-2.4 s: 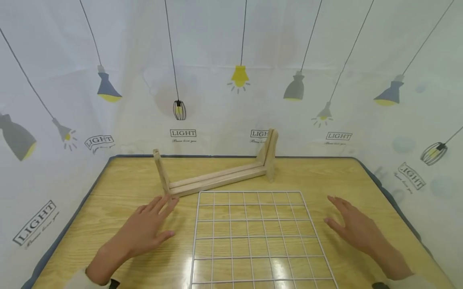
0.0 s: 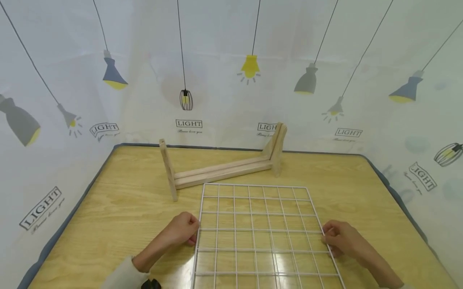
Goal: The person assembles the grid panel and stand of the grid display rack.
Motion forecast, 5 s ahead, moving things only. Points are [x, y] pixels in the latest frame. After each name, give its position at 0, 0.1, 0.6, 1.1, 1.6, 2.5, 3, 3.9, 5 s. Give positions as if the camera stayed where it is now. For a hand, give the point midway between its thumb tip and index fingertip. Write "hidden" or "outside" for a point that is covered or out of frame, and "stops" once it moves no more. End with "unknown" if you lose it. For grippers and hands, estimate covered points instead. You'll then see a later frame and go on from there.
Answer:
white wire grid panel: [262, 231] [262, 231] [264, 230] [263, 220] [262, 207] [263, 190] [262, 180] [269, 175] [272, 173]
left hand: [201, 224] [202, 224] [205, 225] [205, 209] [202, 190] [199, 170] [195, 165] [197, 162] [203, 166]
right hand: [317, 233] [318, 233] [319, 230] [318, 217] [320, 198] [326, 179] [326, 169] [264, 178] [261, 172]

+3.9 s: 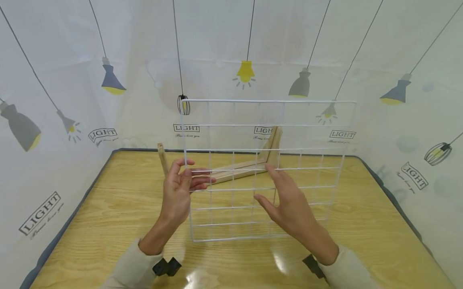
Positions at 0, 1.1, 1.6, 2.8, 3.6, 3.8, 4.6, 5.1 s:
white wire grid panel: [265, 177] [268, 175] [274, 172] [282, 164] [290, 158] [291, 155] [294, 148] [295, 145]
wooden rack stand: [221, 174] [221, 174] [221, 174] [221, 174] [220, 175] [221, 175] [232, 176] [237, 181]
left hand: [195, 165] [201, 168] [204, 166] [165, 158] [170, 164] [171, 164] [182, 163] [187, 165]
right hand: [260, 179] [257, 173] [262, 171] [270, 165] [280, 158] [280, 156] [282, 150] [282, 147]

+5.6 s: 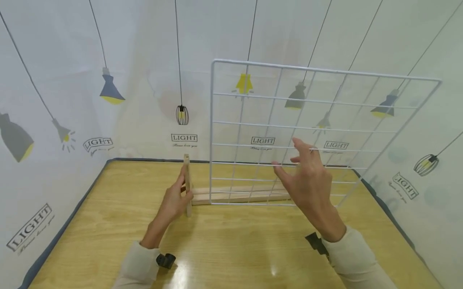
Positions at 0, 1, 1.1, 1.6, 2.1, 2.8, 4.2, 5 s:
white wire grid panel: [293, 150] [288, 130] [288, 127] [285, 116] [284, 107] [281, 101] [271, 104] [268, 109]
right hand: [282, 151] [277, 133] [277, 131] [272, 119] [272, 110] [269, 104] [260, 107] [258, 112]

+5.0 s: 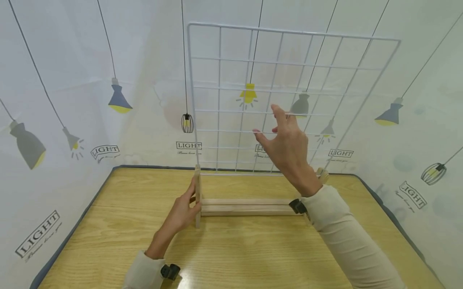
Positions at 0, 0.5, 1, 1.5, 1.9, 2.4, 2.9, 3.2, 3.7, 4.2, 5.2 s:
white wire grid panel: [272, 117] [270, 120] [268, 122] [269, 123] [269, 122] [269, 122] [268, 121] [269, 122] [269, 122] [270, 125] [268, 132]
left hand: [200, 186] [200, 186] [200, 186] [200, 170] [206, 137] [207, 134] [207, 134] [207, 134] [207, 135] [208, 137] [208, 144]
right hand: [262, 120] [261, 122] [259, 124] [260, 125] [260, 126] [260, 127] [325, 116] [338, 120] [335, 121] [335, 123] [332, 129]

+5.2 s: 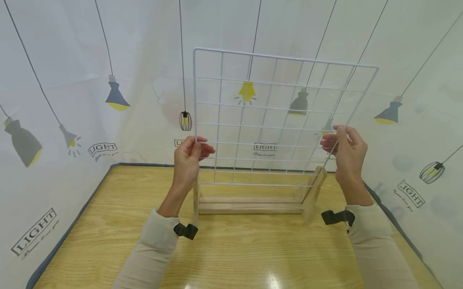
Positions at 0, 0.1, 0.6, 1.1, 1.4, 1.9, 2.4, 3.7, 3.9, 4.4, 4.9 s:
white wire grid panel: [267, 131] [267, 131] [266, 133] [267, 135] [266, 137] [265, 138] [265, 138] [264, 147] [263, 149] stops
right hand: [332, 128] [331, 129] [330, 131] [329, 132] [328, 134] [327, 134] [326, 134] [323, 140] [322, 142] [320, 144] [320, 145]

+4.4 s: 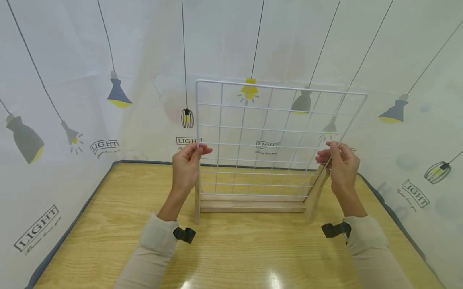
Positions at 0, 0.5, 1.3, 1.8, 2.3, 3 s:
right hand: [324, 143] [323, 144] [322, 146] [322, 147] [320, 149] [319, 151]

